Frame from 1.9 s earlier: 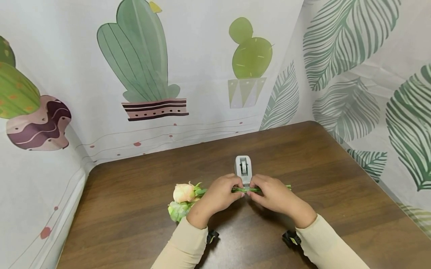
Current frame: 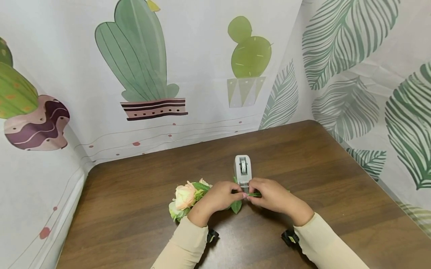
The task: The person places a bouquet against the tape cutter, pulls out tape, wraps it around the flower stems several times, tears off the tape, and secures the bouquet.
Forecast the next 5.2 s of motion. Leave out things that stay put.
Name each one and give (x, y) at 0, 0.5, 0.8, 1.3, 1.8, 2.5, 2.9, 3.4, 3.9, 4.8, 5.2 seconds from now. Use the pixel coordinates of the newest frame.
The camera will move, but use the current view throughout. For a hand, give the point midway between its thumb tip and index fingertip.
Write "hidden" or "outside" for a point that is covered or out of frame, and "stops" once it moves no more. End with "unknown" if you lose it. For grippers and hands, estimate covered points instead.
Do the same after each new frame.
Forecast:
right hand: (245, 196) (245, 198) (245, 196) (243, 185) stops

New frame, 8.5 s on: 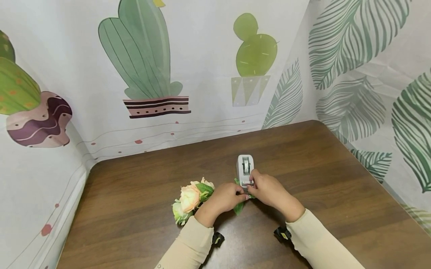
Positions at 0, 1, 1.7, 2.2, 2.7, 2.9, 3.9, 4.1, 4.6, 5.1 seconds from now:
bouquet of peach and green roses: (203, 195) (203, 195) (198, 194) (193, 192) (190, 187) (188, 184) (202, 152) (200, 150) (196, 147) (196, 147)
left hand: (241, 198) (240, 198) (236, 199) (234, 195) (231, 190) (230, 187) (224, 175) (222, 169) (212, 156) (213, 157)
right hand: (246, 183) (247, 184) (249, 178) (245, 183) (237, 192) (237, 191) (233, 169) (231, 166) (226, 164) (223, 165)

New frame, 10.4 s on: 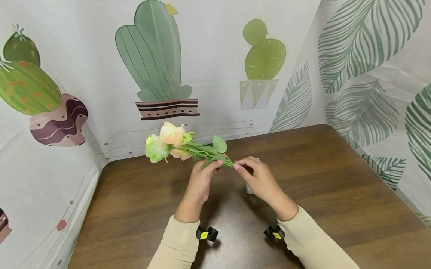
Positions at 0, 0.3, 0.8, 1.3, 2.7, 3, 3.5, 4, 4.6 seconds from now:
bouquet of peach and green roses: (201, 152) (204, 151) (204, 151) (203, 152) (201, 151) (204, 149) (207, 152) (211, 157) (214, 169)
left hand: (218, 160) (218, 157) (215, 153) (214, 154) (210, 152) (207, 151) (205, 154) (207, 158) (208, 169)
right hand: (229, 166) (231, 164) (231, 165) (229, 166) (219, 179) (220, 177) (216, 182) (215, 187) (215, 195)

